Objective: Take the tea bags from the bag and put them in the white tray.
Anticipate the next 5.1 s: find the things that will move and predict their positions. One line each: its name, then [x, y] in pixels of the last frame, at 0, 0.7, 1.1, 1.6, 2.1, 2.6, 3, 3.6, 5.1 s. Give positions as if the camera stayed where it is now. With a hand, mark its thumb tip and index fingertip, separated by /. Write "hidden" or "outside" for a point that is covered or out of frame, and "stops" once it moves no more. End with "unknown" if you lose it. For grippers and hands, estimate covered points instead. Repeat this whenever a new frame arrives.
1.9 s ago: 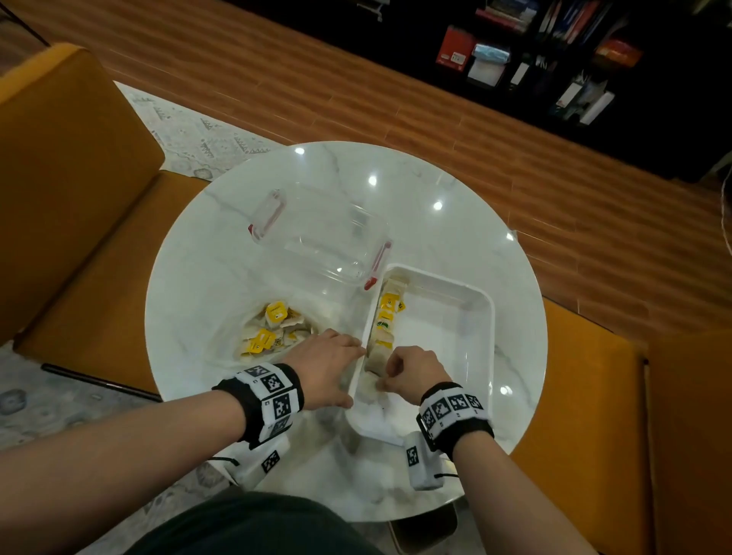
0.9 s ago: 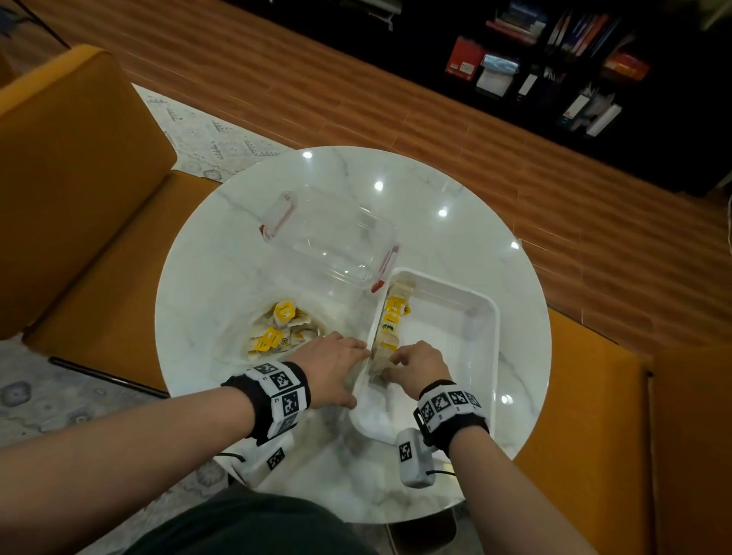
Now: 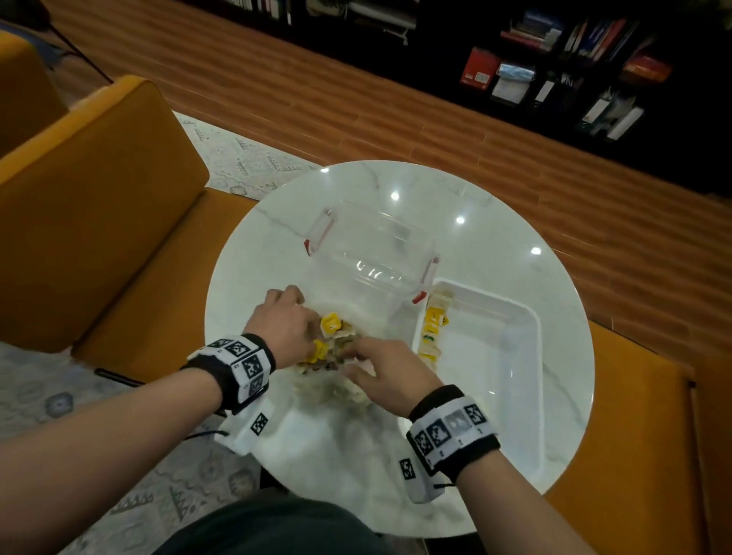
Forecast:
clear plastic bag of tea bags: [326, 352] [317, 361] [308, 357] [313, 363] [310, 365] [307, 369] [303, 371] [312, 376] [314, 372]
bunch of yellow-tagged tea bags: hidden hidden hidden hidden hidden hidden hidden [303, 340] [291, 308]
left hand: [313, 342]/[316, 336] [286, 352]/[312, 313] [274, 356]/[292, 303] [284, 327]/[297, 313] [287, 327]/[289, 302] [275, 338]/[286, 347] [257, 367]/[288, 337] [299, 367]/[302, 321] [292, 303]/[292, 296]
right hand: [345, 366]/[342, 359] [342, 355]/[329, 335] [319, 341]/[319, 313] [306, 357]/[309, 324] [304, 363]/[305, 338] [305, 374]/[294, 344] [306, 365]/[298, 345] [310, 344]/[314, 342] [332, 356]/[317, 331]

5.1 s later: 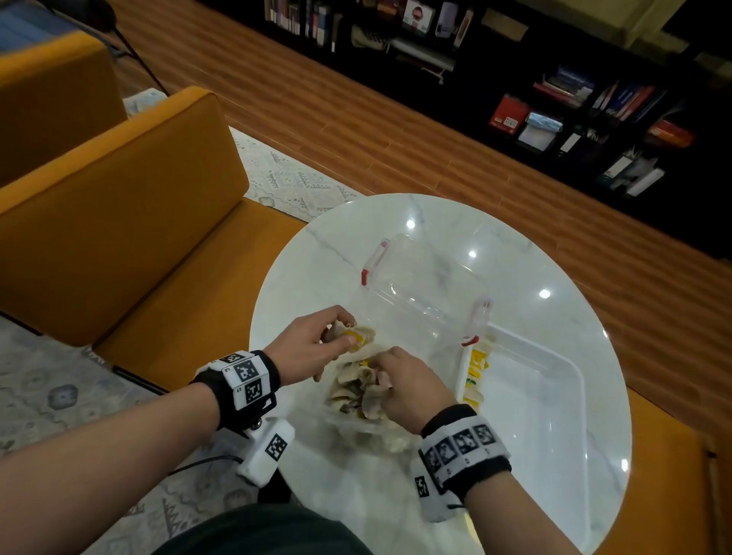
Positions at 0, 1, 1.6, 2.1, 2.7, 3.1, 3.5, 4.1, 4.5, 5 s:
clear plastic bag of tea bags: [361, 406] [393, 419] stops
bunch of yellow-tagged tea bags: [352, 340] [375, 369] [435, 386] [435, 354] [412, 328] [400, 331] [424, 330] [407, 316] [419, 354] [464, 413]
tea bag with yellow tag: hidden hidden hidden hidden [439, 367] [456, 358] [407, 359] [426, 360] [484, 373] [504, 396]
left hand: [354, 335]/[354, 327] [366, 350]/[370, 354] [444, 345]/[461, 373] [475, 339]/[468, 344] [445, 304]/[441, 312] [431, 309]/[425, 318] [463, 313]/[456, 318] [450, 292]/[438, 301] [438, 315]/[447, 347] [498, 358]/[520, 387]
right hand: [383, 393]/[367, 363] [409, 379]/[416, 361] [440, 396]/[454, 379] [461, 395]/[483, 334] [421, 372]/[419, 368] [435, 365]/[436, 344] [384, 369]/[394, 355] [401, 361]/[396, 357] [457, 371]/[453, 366] [481, 397]/[478, 390]

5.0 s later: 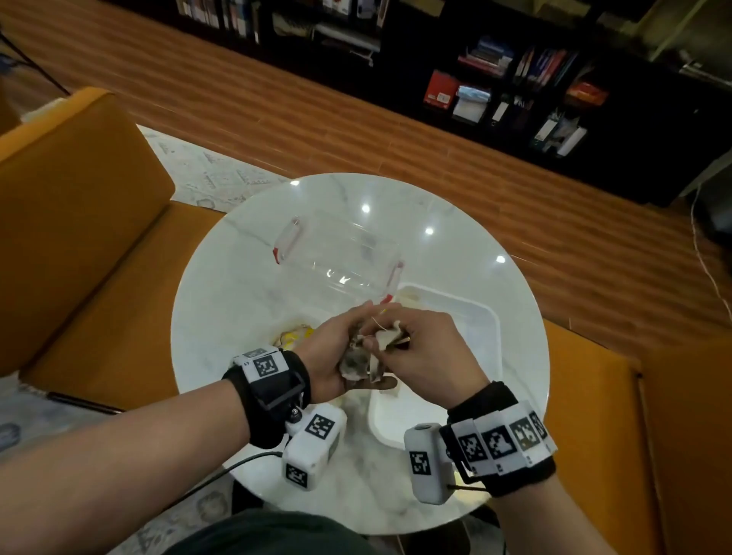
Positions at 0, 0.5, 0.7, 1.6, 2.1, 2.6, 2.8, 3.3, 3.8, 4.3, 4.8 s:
bunch of yellow-tagged tea bags: [359, 359] [383, 336] [383, 335] [384, 329] [390, 334] [388, 332] [383, 333] [360, 330] [346, 325] stops
tea bag with yellow tag: [390, 336] [424, 328] [439, 331] [451, 312] [433, 315] [428, 317] [414, 322] [431, 344] [393, 386] [390, 389] [388, 387]
left hand: [384, 305]/[408, 328] [402, 297]/[409, 312] [405, 298]/[405, 310] [397, 316]/[406, 310] [413, 322]/[413, 318] [411, 319]/[414, 319] [409, 320]/[413, 320] [376, 316]/[384, 312] [364, 312]/[370, 306] [363, 311]/[369, 307] [359, 311]/[364, 306]
right hand: [371, 341]/[366, 335] [421, 319]/[433, 320] [438, 314]/[448, 310] [449, 309]/[451, 294] [439, 313]/[444, 296] [422, 309]/[426, 300] [409, 317]/[419, 303] [432, 337]/[431, 330] [398, 379]/[393, 371] [399, 374]/[402, 367] [402, 401]/[401, 402]

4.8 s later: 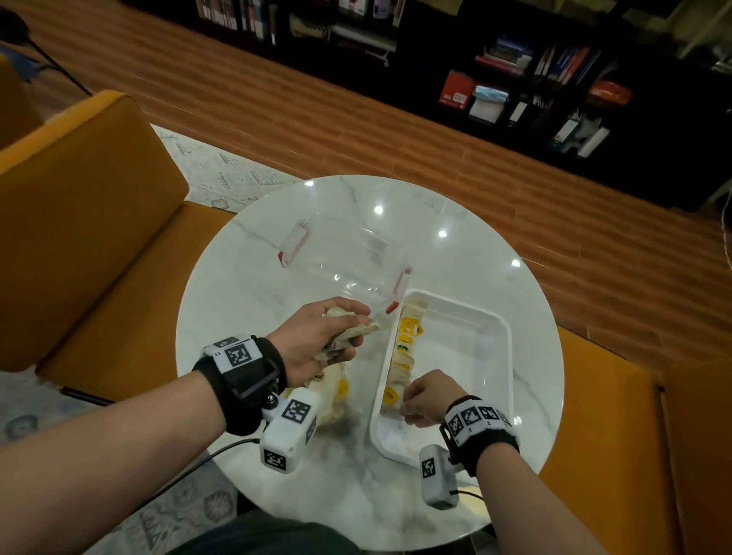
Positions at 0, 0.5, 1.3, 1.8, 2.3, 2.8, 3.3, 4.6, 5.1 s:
bunch of yellow-tagged tea bags: [344, 333] [357, 340] [384, 353] [385, 359] [391, 348] [392, 338] [393, 341] [397, 347] [405, 358]
tea bag with yellow tag: hidden hidden [434, 342] [445, 336] [454, 326] [434, 338] [421, 329] [431, 355] [428, 347]
left hand: [362, 320]/[368, 314] [381, 329]/[383, 322] [412, 329]/[420, 333] [418, 343]/[421, 337] [413, 343]/[426, 329] [416, 332]/[424, 317] [413, 327]/[411, 332] [416, 328]/[418, 331] [436, 333]/[427, 342]
right hand: [407, 412]/[406, 413] [427, 365]/[418, 349] [446, 336]/[449, 333] [456, 326]/[456, 322] [462, 319]/[466, 319] [435, 332]/[448, 337] [430, 336]/[441, 325] [447, 361]/[450, 356] [430, 364]/[436, 360]

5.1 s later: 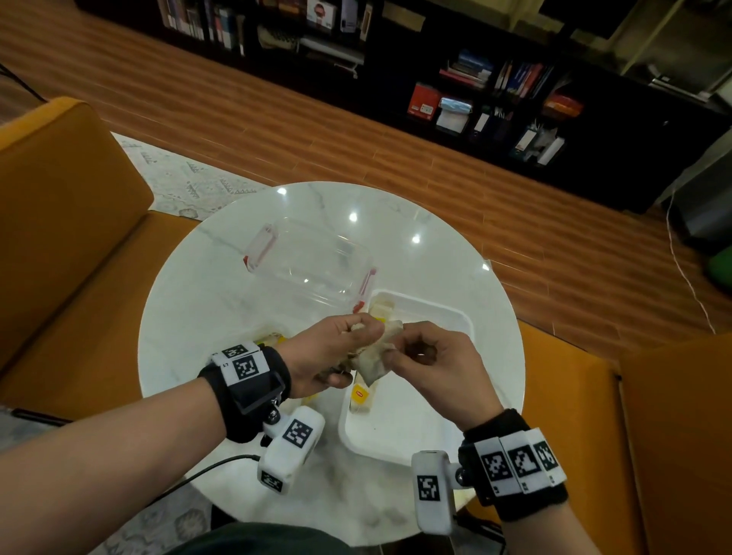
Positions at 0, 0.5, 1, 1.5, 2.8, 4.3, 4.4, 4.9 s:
bunch of yellow-tagged tea bags: [365, 351] [366, 351] [360, 345] [367, 344] [382, 355] [344, 355] [342, 351] [328, 363]
tea bag with yellow tag: [387, 340] [405, 335] [442, 310] [476, 303] [424, 355] [389, 404] [374, 422] [361, 408]
left hand: [392, 326]/[386, 336] [367, 370]/[382, 331] [362, 346]/[384, 336] [391, 329]/[379, 339] [414, 344]/[404, 332] [375, 341]/[365, 346] [372, 337]/[361, 341] [347, 351]/[350, 346]
right hand: [389, 356]/[394, 352] [415, 339]/[412, 331] [451, 314]/[453, 304] [482, 308]/[483, 296] [425, 354]/[428, 344] [385, 397]/[383, 394] [376, 411]/[370, 405] [369, 401]/[366, 399]

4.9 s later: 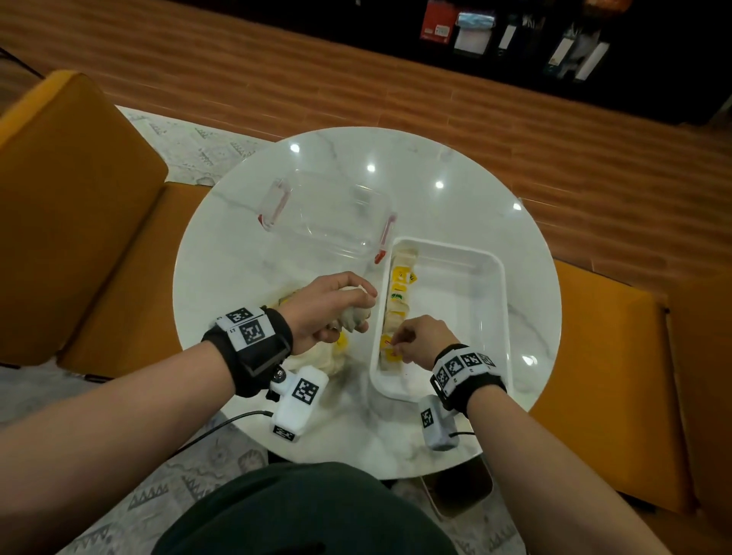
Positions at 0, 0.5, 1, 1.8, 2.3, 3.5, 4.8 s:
bunch of yellow-tagged tea bags: [352, 314] [360, 311] [382, 313] [384, 294] [385, 299] [385, 292] [381, 284]
tea bag with yellow tag: hidden hidden [402, 308] [419, 332] [431, 333] [417, 332] [405, 331]
left hand: [371, 300]/[373, 296] [358, 296]/[382, 293] [400, 286]/[404, 295] [395, 275]/[403, 277] [396, 293]/[395, 289] [396, 271]/[393, 277] [385, 257]/[393, 266]
right hand: [398, 349]/[396, 346] [404, 303]/[404, 307] [411, 309]/[420, 313] [428, 327]/[421, 304] [444, 326]/[424, 310] [424, 327]/[421, 320] [401, 304]/[397, 309]

